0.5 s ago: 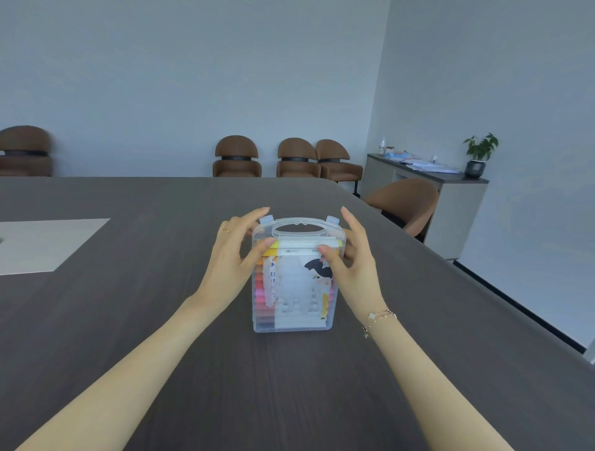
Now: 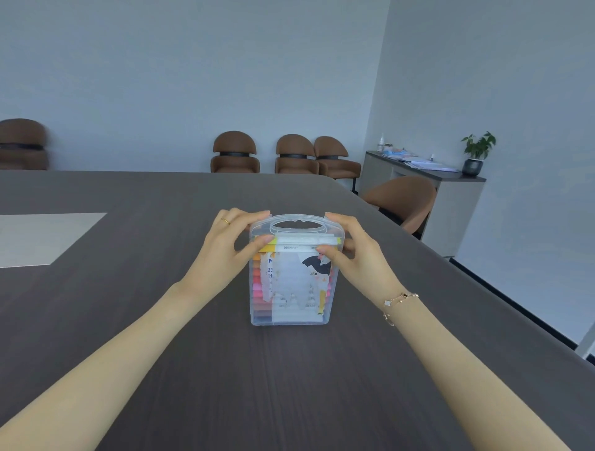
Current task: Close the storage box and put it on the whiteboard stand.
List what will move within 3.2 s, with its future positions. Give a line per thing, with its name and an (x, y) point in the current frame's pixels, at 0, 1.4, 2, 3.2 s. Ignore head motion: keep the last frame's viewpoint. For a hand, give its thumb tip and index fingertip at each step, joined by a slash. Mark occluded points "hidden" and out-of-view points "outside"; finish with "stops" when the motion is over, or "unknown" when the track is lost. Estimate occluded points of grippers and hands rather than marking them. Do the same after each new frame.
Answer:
clear plastic marker storage box: (293, 272) (494, 285) outside outside
left hand: (267, 237)/(267, 212) (442, 327)/(438, 298) outside outside
right hand: (320, 245)/(324, 216) (520, 360)/(527, 350) outside outside

